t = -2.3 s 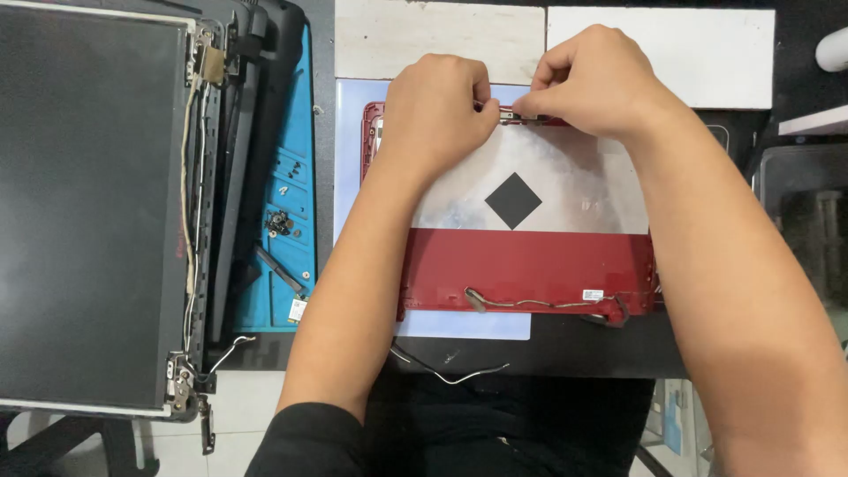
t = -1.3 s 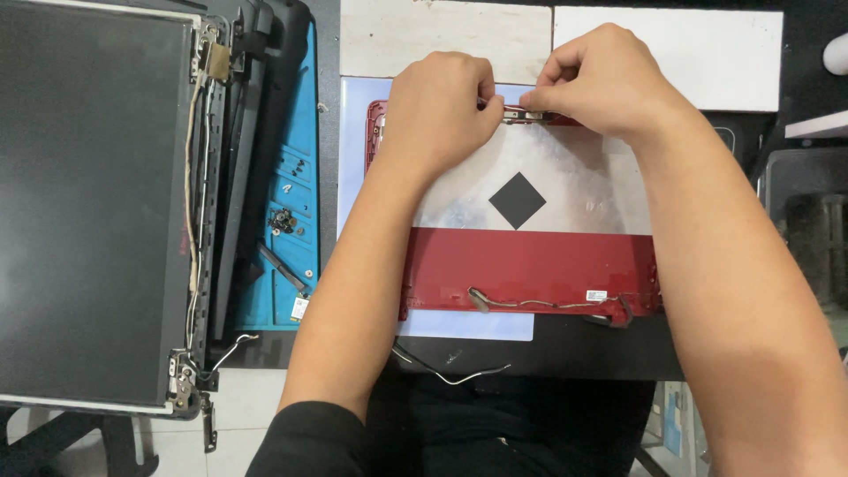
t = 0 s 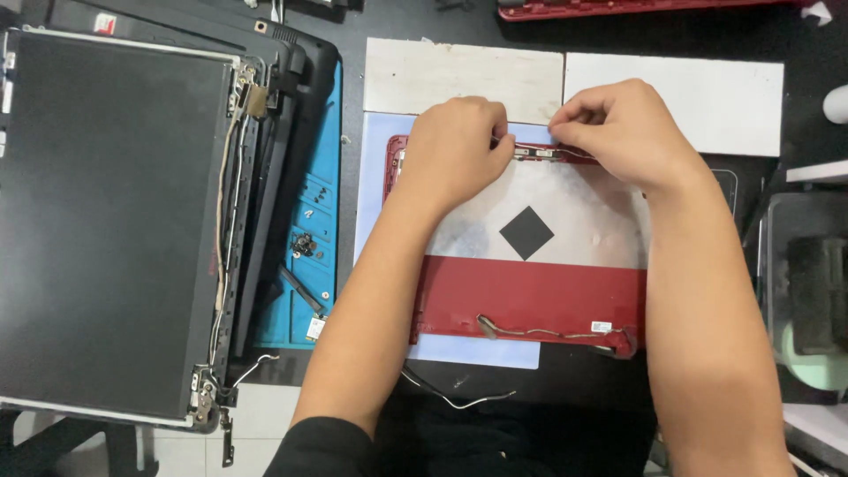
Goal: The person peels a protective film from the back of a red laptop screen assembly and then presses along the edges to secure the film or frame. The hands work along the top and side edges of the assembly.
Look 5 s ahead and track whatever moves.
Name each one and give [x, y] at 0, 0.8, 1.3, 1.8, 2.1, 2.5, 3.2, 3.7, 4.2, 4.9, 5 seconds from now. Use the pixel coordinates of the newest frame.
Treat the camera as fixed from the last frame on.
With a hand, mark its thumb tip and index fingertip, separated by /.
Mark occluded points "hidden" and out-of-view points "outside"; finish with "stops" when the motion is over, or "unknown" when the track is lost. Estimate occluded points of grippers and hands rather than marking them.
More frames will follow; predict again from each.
thin white antenna wire: [527, 144] [532, 135] [529, 137] [528, 135] [525, 137] [521, 138] [510, 140] [511, 143] [515, 136] stops
left hand: [508, 136]/[494, 139] [511, 126]/[497, 133] [511, 128]/[497, 133] [518, 119]/[505, 118] [515, 125]/[501, 128] [513, 132]/[497, 132] [500, 138]/[493, 137] [497, 142]/[487, 143] [498, 137]/[489, 135] stops
right hand: [561, 130]/[553, 130] [557, 130]/[554, 120] [556, 132]/[552, 120] [544, 136]/[559, 125] [541, 138]/[560, 123] [540, 137]/[559, 122] [527, 139]/[554, 126] [527, 143]/[534, 126] [537, 134]/[532, 126] stops

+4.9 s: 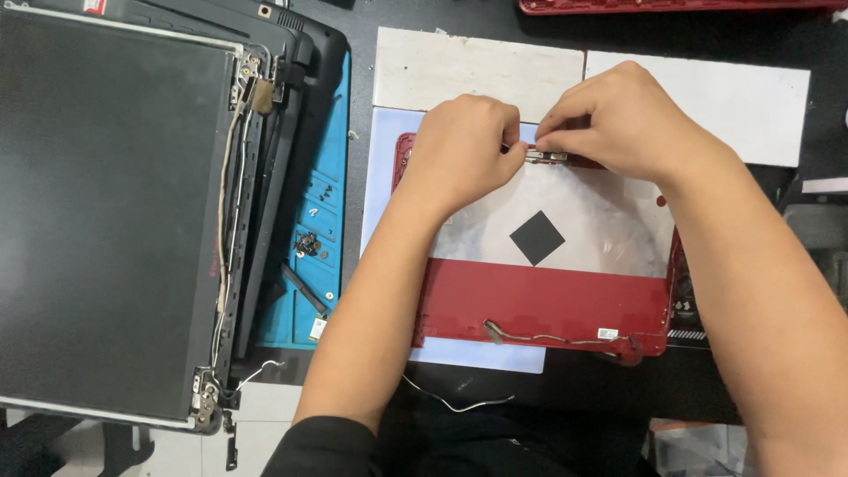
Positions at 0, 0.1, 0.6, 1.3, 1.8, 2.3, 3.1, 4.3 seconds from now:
thin white antenna wire: [530, 146] [529, 145] [530, 143] [529, 142] [528, 143] [527, 141] [523, 139] [509, 137]
left hand: [517, 146]/[504, 147] [518, 145]/[505, 146] [520, 145]/[506, 146] [516, 144]/[507, 145] [514, 143]/[505, 144] [515, 140]/[513, 137] [508, 135]/[508, 134] [494, 131]/[491, 130]
right hand: [548, 145]/[542, 133] [548, 145]/[544, 133] [545, 144]/[541, 132] [543, 141]/[539, 132] [543, 141]/[539, 132] [540, 141]/[537, 130] [537, 138]/[536, 130] [520, 136]/[539, 130]

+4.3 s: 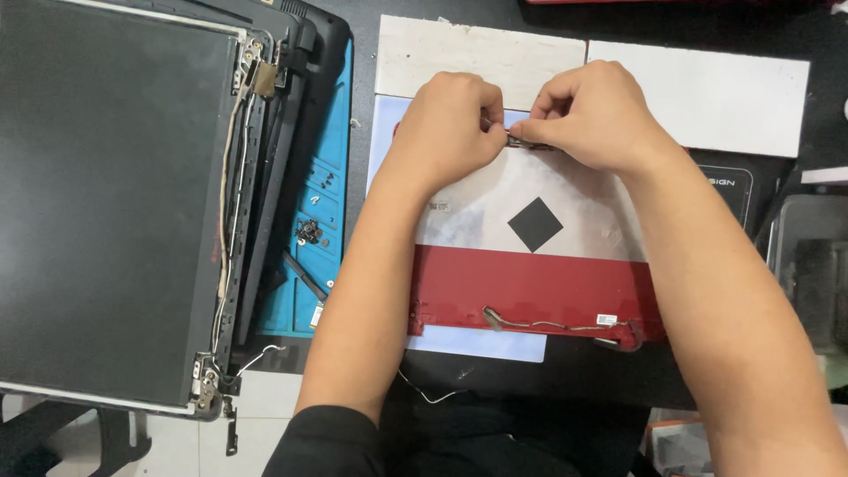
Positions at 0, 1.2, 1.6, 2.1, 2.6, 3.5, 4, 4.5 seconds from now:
red laptop screen back cover: [533, 237] [532, 228] [532, 227] [534, 223] stops
thin white antenna wire: [509, 134] [496, 118] [495, 119] [485, 115] [488, 112] [487, 106] stops
left hand: [495, 126]/[491, 126] [477, 121]/[481, 117] [472, 118]/[484, 114] [461, 123]/[469, 123] [466, 118]/[472, 118] [460, 112]/[470, 109] [455, 108]/[468, 106] [453, 116]/[459, 117]
right hand: [520, 133]/[538, 128] [506, 113]/[545, 120] [502, 113]/[545, 120] [504, 108]/[550, 114] [508, 104]/[554, 111] stops

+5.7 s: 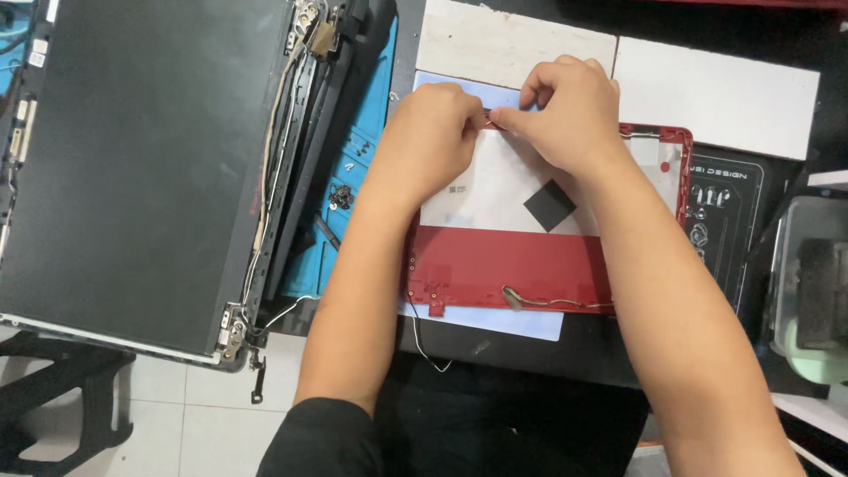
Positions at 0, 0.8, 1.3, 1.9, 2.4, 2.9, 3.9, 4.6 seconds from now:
red laptop screen back cover: [547, 219] [548, 217] [546, 217] [546, 217] [547, 218] [544, 219] [572, 220] [590, 227]
thin white antenna wire: [486, 121] [481, 120] [483, 118] [481, 118] [477, 117] [467, 112] [489, 113] [457, 206]
left hand: [469, 127]/[474, 129] [466, 113]/[466, 118] [463, 119]/[470, 121] [463, 114]/[468, 116] [459, 118]/[469, 117] [453, 106]/[464, 99] [470, 111]/[478, 110] [485, 117]/[487, 119]
right hand: [497, 121]/[528, 114] [498, 119]/[531, 109] [496, 120]/[531, 110] [488, 124]/[500, 114] [490, 126]/[501, 108] [482, 123]/[496, 111] [537, 118]/[529, 109] [564, 208]/[587, 170]

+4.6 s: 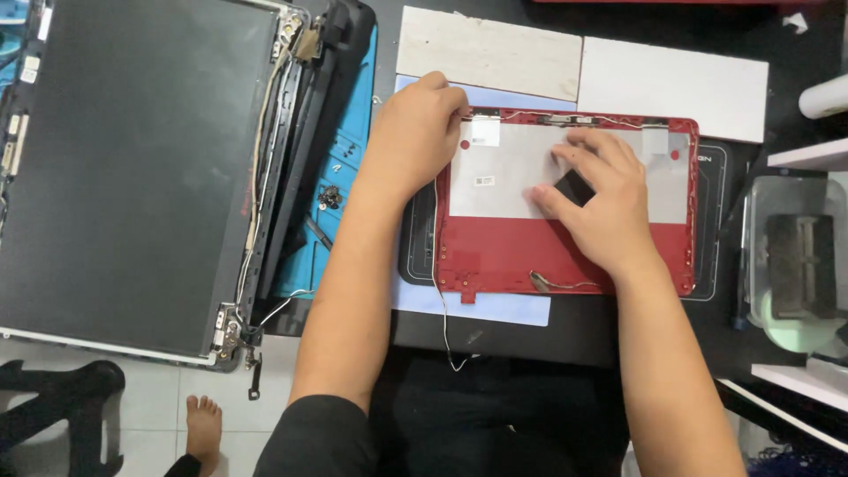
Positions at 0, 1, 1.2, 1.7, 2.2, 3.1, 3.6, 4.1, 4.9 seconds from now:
red laptop screen back cover: [563, 208] [576, 198] [574, 194] [575, 195] [577, 196] [582, 197] stops
thin white antenna wire: [439, 199] [448, 181] [447, 177] [443, 181] [443, 187] stops
left hand: [457, 113]/[460, 115] [469, 108]/[474, 99] [470, 103]/[476, 97] [466, 95]/[472, 89] [466, 96]/[470, 94] [465, 100]/[468, 97] [472, 106]/[463, 103] [467, 104]/[459, 102] [464, 101]/[453, 100]
right hand: [538, 192]/[555, 155] [747, 219]/[756, 218] [744, 215]/[754, 208] [711, 209]/[712, 211] [711, 218]/[711, 211] [734, 209]/[741, 205] [501, 128]/[496, 113] [495, 128]/[493, 112] [485, 133]/[484, 112]

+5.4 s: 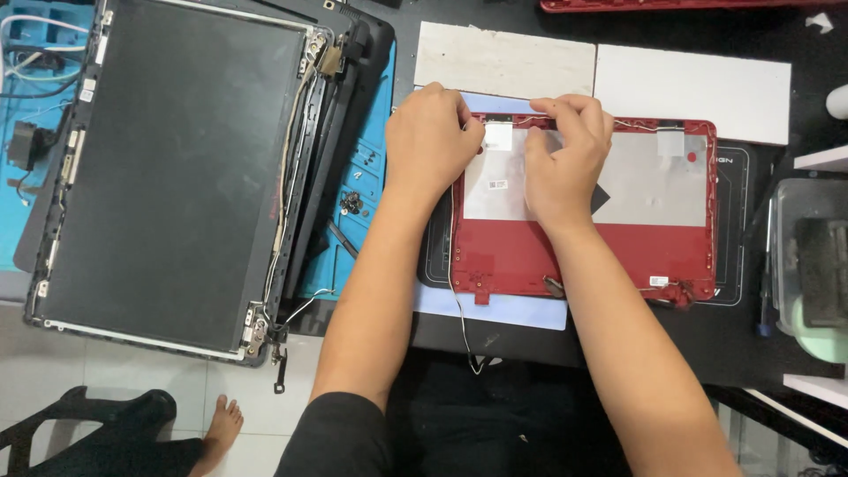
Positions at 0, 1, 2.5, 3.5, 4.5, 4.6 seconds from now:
right hand: [538, 134]/[531, 109] [497, 156]/[490, 126] [493, 153]/[492, 127] [493, 153]/[492, 130] [494, 152]/[491, 127] [491, 152]/[486, 123]

